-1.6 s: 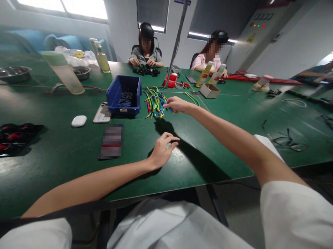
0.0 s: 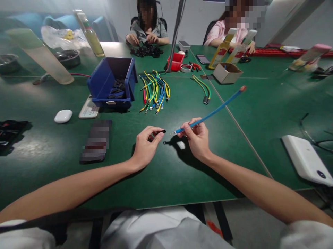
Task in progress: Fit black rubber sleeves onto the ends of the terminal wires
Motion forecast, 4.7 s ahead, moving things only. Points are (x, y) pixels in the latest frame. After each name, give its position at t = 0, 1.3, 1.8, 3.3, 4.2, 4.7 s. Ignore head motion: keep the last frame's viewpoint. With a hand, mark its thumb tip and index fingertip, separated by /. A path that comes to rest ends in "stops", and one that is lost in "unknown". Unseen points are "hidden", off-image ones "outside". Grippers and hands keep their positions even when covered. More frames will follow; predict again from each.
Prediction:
blue terminal wire: (212, 113) (221, 116) (221, 116) (221, 116) (210, 117) (209, 117)
right hand: (185, 126)/(191, 125) (185, 127)/(193, 127) (184, 128)/(192, 127) (183, 129)/(191, 127) (179, 130)/(186, 127) (178, 130)/(185, 129)

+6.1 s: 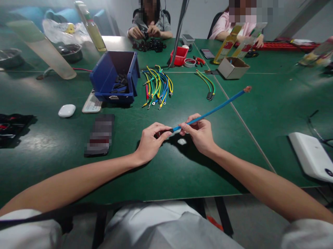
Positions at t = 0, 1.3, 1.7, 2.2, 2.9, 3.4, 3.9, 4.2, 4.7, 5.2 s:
blue terminal wire: (212, 111) (202, 118) (202, 117) (200, 118) stops

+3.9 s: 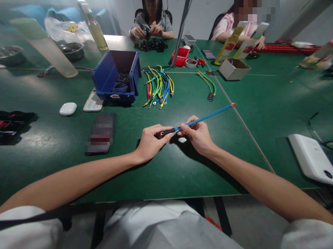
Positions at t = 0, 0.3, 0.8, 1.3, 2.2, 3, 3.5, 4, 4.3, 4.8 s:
blue terminal wire: (200, 120) (201, 119) (201, 120) (200, 118) (200, 119) (200, 117) (203, 110) (210, 90) (206, 79) (201, 66)
black rubber sleeve: (169, 131) (169, 131) (169, 131) (169, 130) (169, 131) (168, 130) (175, 130) (193, 123) (200, 108) (203, 92)
left hand: (174, 135)/(174, 130) (174, 135)/(174, 130) (174, 135)/(174, 129) (174, 135)/(174, 129) (173, 135)/(174, 129) (172, 133)/(172, 126) (174, 136)/(175, 127) (174, 142)/(178, 141) stops
right hand: (181, 125)/(187, 124) (182, 125)/(187, 125) (181, 125)/(187, 124) (181, 125)/(187, 124) (182, 124)/(187, 123) (179, 122)/(187, 118) (188, 115)/(192, 106) (195, 106)/(197, 99) (200, 93)/(200, 86) (201, 78)/(202, 74)

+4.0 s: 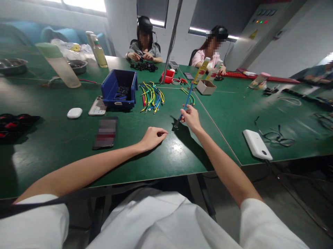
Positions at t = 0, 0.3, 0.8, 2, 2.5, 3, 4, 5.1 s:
blue terminal wire: (188, 99) (186, 93) (183, 84) (185, 94) (184, 94) (184, 94) (186, 97) (186, 97)
black rubber sleeve: (179, 120) (184, 111) (185, 102) hidden hidden hidden (189, 106) (189, 106)
left hand: (166, 135)/(169, 135) (166, 135)/(169, 135) (165, 136)/(169, 135) (165, 137)/(169, 137) (165, 137)/(169, 136) (165, 137)/(169, 137) (166, 130)/(168, 130) (132, 93)/(130, 91)
right hand: (180, 110)/(181, 106) (182, 101)/(183, 97) (183, 92)/(184, 89) (188, 100)/(190, 98) (188, 101)/(189, 100) (187, 99)/(189, 99) (171, 96)/(168, 92) (167, 99)/(164, 97)

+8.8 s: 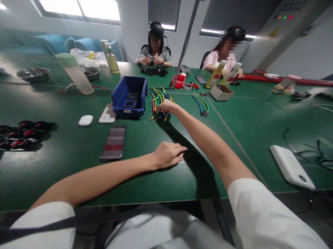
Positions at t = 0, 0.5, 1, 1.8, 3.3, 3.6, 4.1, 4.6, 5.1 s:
green-yellow terminal wire: (156, 101) (158, 93) (163, 87) (190, 104) (207, 120) (208, 120) stops
black rubber sleeve: (184, 151) (183, 151) (183, 148) (171, 134) (170, 137) stops
left hand: (183, 154)/(187, 150) (181, 155)/(186, 151) (180, 153)/(185, 149) (172, 137)/(174, 134) (171, 139)/(172, 137) stops
right hand: (157, 110)/(160, 110) (158, 99)/(163, 101) (167, 101)/(171, 101) (183, 121)/(186, 119) (184, 133)/(188, 132) (184, 133)/(188, 132) (184, 134)/(187, 133) stops

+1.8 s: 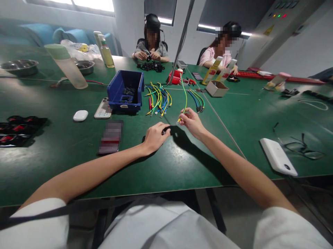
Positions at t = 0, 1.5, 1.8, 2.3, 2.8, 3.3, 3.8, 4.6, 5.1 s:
green-yellow terminal wire: (186, 98) (202, 114) (203, 113) (205, 112) (205, 112) (205, 112) (204, 114) stops
right hand: (179, 115)/(182, 113) (180, 126)/(184, 126) (180, 126)/(184, 126) (180, 127)/(183, 127) (180, 127)/(183, 127) (178, 128)/(181, 128) (178, 129)/(182, 128) (177, 130)/(181, 129) (176, 132)/(178, 130)

